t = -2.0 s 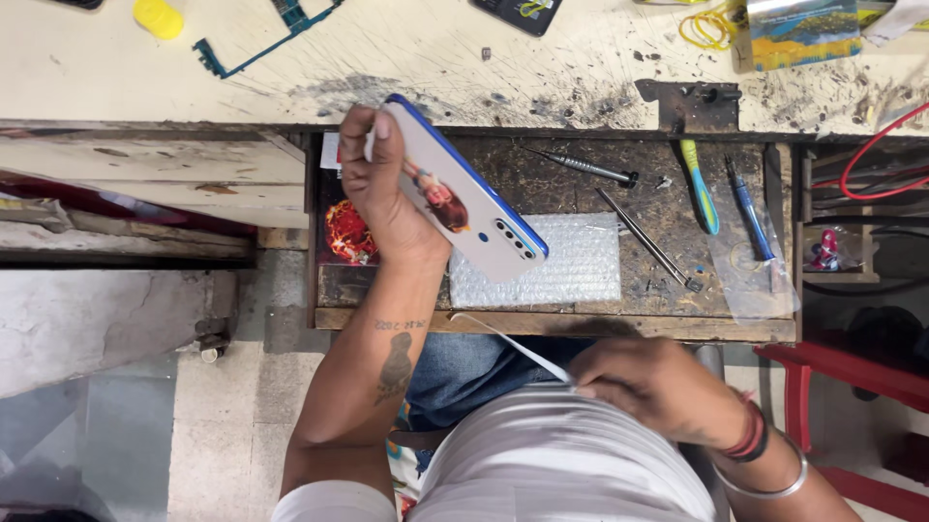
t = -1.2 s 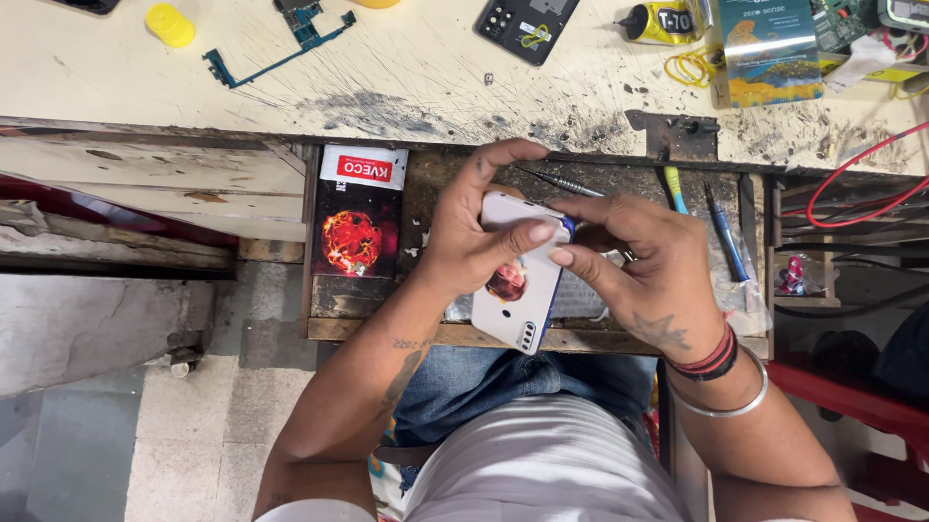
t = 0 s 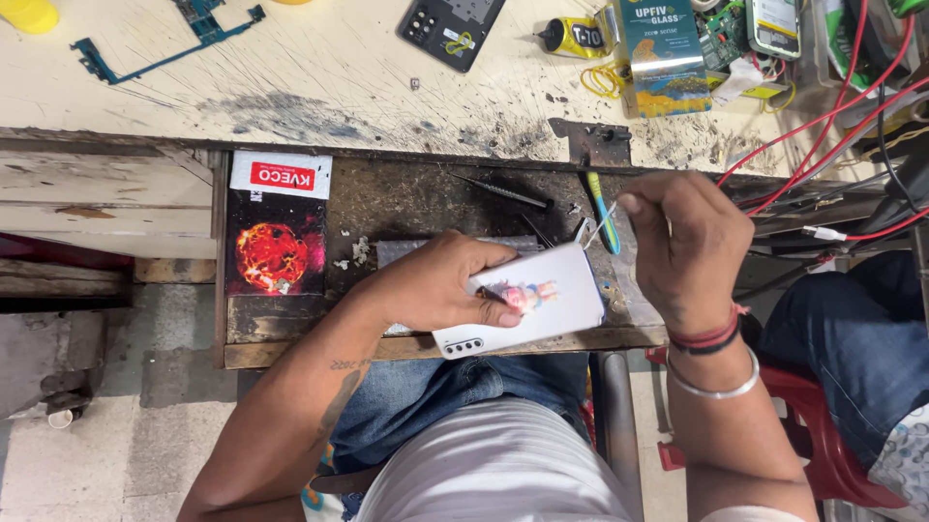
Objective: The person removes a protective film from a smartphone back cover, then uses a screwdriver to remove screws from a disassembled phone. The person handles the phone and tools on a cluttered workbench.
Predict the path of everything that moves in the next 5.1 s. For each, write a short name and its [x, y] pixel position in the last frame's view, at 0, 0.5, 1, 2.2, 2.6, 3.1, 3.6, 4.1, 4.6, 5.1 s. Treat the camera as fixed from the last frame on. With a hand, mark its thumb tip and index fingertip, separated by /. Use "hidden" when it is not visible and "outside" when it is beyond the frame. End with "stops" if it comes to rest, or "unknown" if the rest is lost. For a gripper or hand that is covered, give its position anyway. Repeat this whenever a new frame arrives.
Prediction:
blue smartphone: [520, 300] [504, 296] [556, 286] [542, 252] [525, 230] [518, 237] [451, 201] [392, 194] [461, 189] [457, 198]
white phone skin film with cartoon print: [520, 300] [507, 296] [556, 286] hidden hidden hidden hidden [400, 189] [461, 189] [458, 196]
white edge strip of film: hidden hidden hidden [575, 257] [485, 351] [473, 361] [478, 349] [502, 382] hidden hidden
left hand: [513, 326]/[517, 284] [494, 326]/[511, 287] [550, 310]/[543, 278] [551, 270]/[521, 228] [531, 245]/[515, 205] [504, 235]/[506, 212] [476, 232]/[477, 169] [395, 221]/[432, 154] [410, 200]/[512, 166] [429, 201]/[509, 199]
right hand: [622, 189]/[631, 191] [571, 199]/[550, 194] [628, 243]/[619, 218] [570, 265]/[587, 263] [474, 404]/[482, 394] [493, 442]/[492, 437] [512, 428]/[515, 417] [538, 411]/[528, 406] [635, 334]/[615, 315] [518, 309]/[531, 291]

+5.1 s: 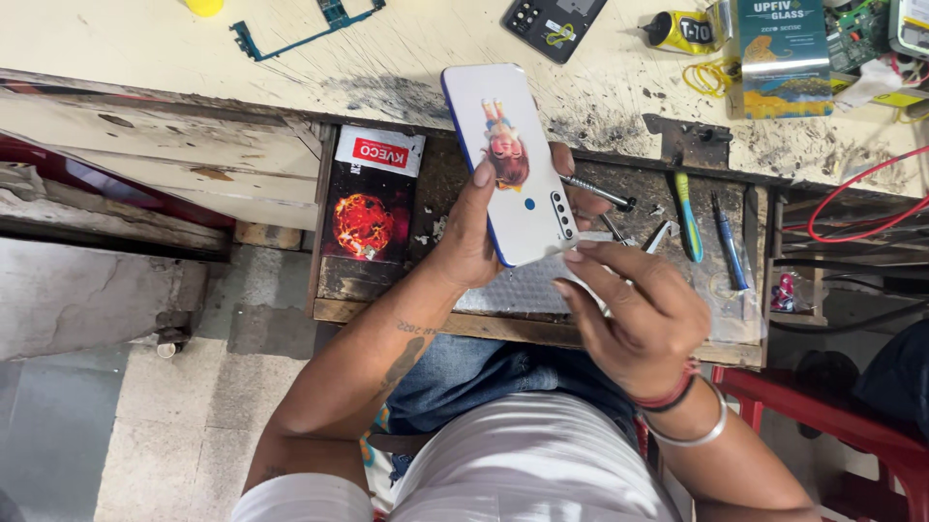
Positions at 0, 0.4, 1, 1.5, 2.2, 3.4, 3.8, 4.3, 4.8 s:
blue smartphone: [509, 164] [507, 157] [502, 154] [507, 160] [495, 157] [466, 163] [472, 167] stops
white phone skin film with cartoon print: [511, 162] [509, 155] [504, 149] [508, 156] [497, 155] [469, 159] [475, 164] stops
left hand: [481, 162]/[563, 171] [493, 153]/[556, 142] [490, 149]/[546, 143] [495, 155]/[548, 153] [496, 163]/[539, 146] [515, 189]/[490, 128] [526, 202]/[473, 117] [529, 198]/[481, 131] [517, 195]/[484, 123]
right hand: [559, 280]/[573, 260] [539, 251]/[536, 232] [535, 249]/[529, 229] [529, 256]/[527, 233] [529, 255]/[535, 238] [553, 245]/[561, 233] [556, 256]/[565, 243] stops

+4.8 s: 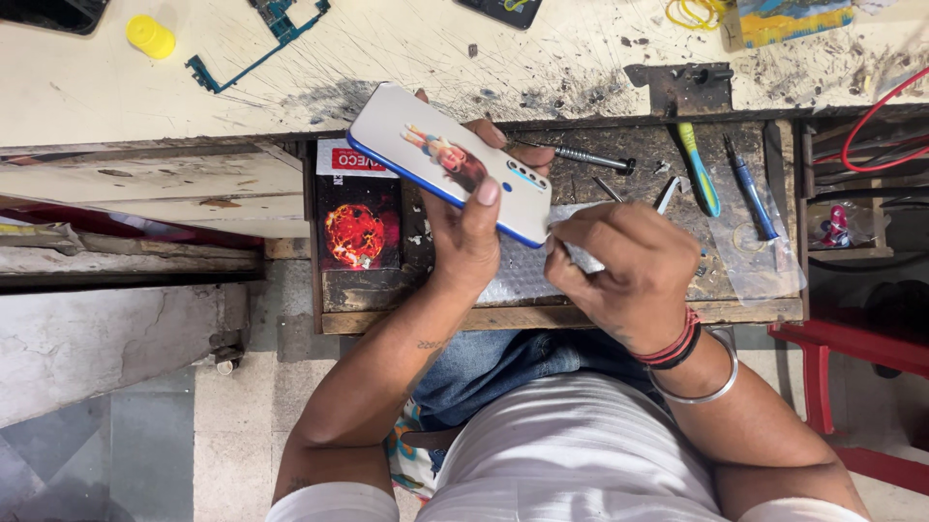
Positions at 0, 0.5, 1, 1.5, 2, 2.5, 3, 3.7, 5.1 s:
blue smartphone: [450, 162] [451, 163] [462, 165] [473, 162] [486, 160] [488, 160] [482, 159] [493, 158] [504, 173]
white phone skin film with cartoon print: [453, 158] [454, 159] [466, 159] [478, 158] [492, 156] [497, 153] [489, 152] [503, 152] [513, 180]
left hand: [497, 184]/[456, 110] [501, 183]/[451, 115] [515, 189]/[440, 110] [527, 198]/[453, 106] [520, 197]/[519, 137] [532, 205]/[483, 97] [537, 205]/[468, 100] [549, 214]/[488, 95] [563, 240]/[516, 121]
right hand: [555, 241]/[562, 230] [553, 239]/[563, 232] [569, 235]/[573, 230] [560, 242]/[568, 233] [530, 277]/[537, 239] [549, 235]/[568, 233] [561, 200]/[569, 204] [544, 266]/[552, 210] [571, 185]/[591, 188]

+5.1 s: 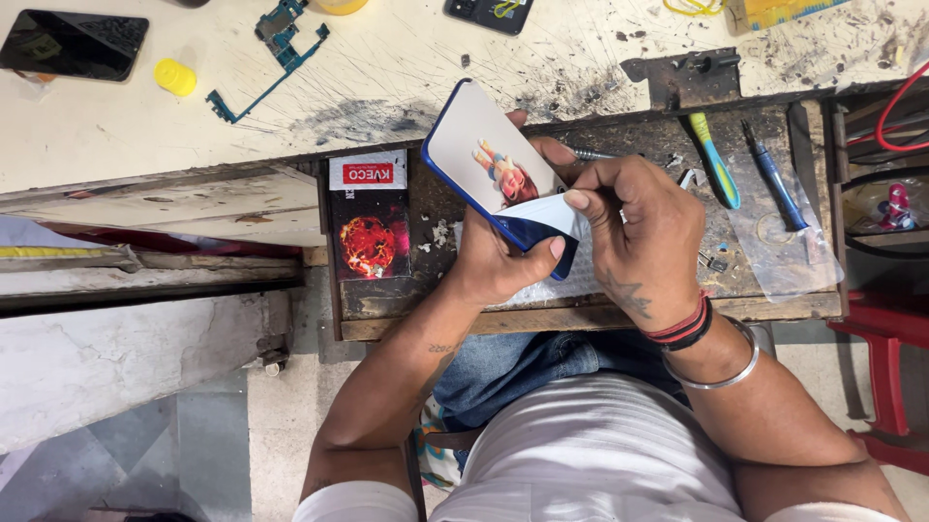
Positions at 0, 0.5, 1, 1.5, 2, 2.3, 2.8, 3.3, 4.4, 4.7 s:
blue smartphone: [501, 178] [510, 171] [518, 161] [524, 157] [533, 169] [560, 212] [525, 338] [539, 335] [607, 376] [603, 377]
white phone skin film with cartoon print: [511, 184] [515, 168] [520, 156] [524, 151] [538, 156] [565, 216] [528, 347] [541, 355] [641, 380] [654, 364]
left hand: [563, 242]/[512, 125] [513, 227]/[553, 115] [517, 188]/[551, 117] [518, 180]/[556, 125] [535, 199]/[583, 145] [596, 309]/[604, 268] [557, 339]/[563, 316] [569, 355]/[579, 329] [572, 456]/[610, 440] [567, 451]/[609, 442]
right hand: [570, 186]/[590, 187] [558, 191]/[572, 185] [559, 181]/[564, 173] [560, 183]/[560, 174] [555, 241]/[571, 210] [584, 300]/[591, 287] [567, 405]/[571, 394] [588, 412]/[603, 398] [672, 402]/[652, 378] [688, 366]/[668, 336]

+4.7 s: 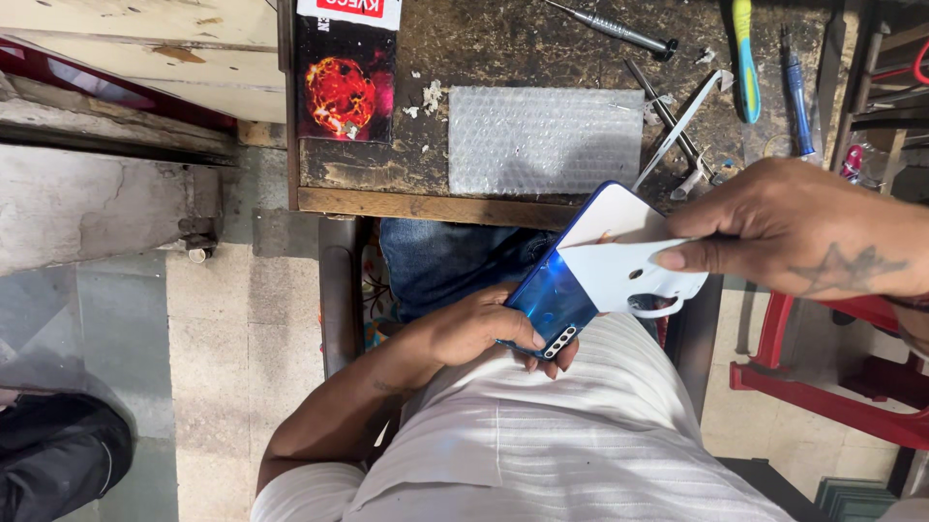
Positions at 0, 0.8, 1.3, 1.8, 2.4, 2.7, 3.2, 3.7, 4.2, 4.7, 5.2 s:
blue smartphone: [579, 273] [574, 266] [571, 268] [570, 267] [550, 280] [478, 265] [461, 229] [466, 199] [472, 198] [455, 213] [458, 213]
white phone skin film with cartoon print: [629, 265] [672, 219] [694, 186] [721, 149] [771, 111] outside outside outside hidden hidden hidden
left hand: [533, 339]/[573, 335] [531, 336]/[596, 317] [525, 334]/[592, 319] [516, 335]/[588, 319] [493, 351]/[561, 325] [446, 335]/[516, 300] [441, 281]/[491, 241] [405, 198]/[493, 173] [419, 186]/[508, 166] [408, 188]/[499, 161] [397, 202]/[482, 172]
right hand: [665, 268]/[646, 242] [717, 184]/[734, 184] [745, 139]/[760, 131] [789, 88]/[803, 95] [862, 32]/[864, 35] outside outside outside unknown

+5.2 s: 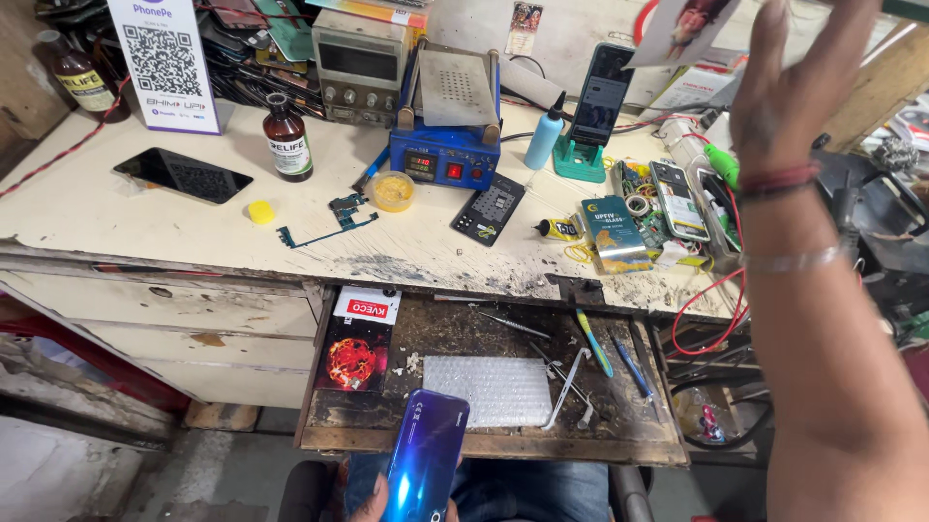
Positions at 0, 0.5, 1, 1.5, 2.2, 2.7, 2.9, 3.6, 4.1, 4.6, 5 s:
blue smartphone: [425, 464] [482, 444] [482, 446] [480, 352] [473, 360] [476, 368] [479, 369] [465, 378] [436, 364] [451, 346] [449, 345]
green UPFIV glass card: [615, 233] [615, 233] [615, 233] [615, 233] [615, 233] [615, 233] [615, 233] [615, 233] [666, 256] [579, 322] [571, 338]
left hand: [378, 453]/[443, 431] [438, 436]/[512, 448] [438, 415]/[517, 428] [443, 330]/[505, 342] [438, 316]/[509, 350] [445, 318]/[513, 350] [450, 319]/[518, 349] [438, 326]/[500, 356] [418, 311]/[470, 347] [402, 307]/[480, 319] [403, 306]/[481, 317]

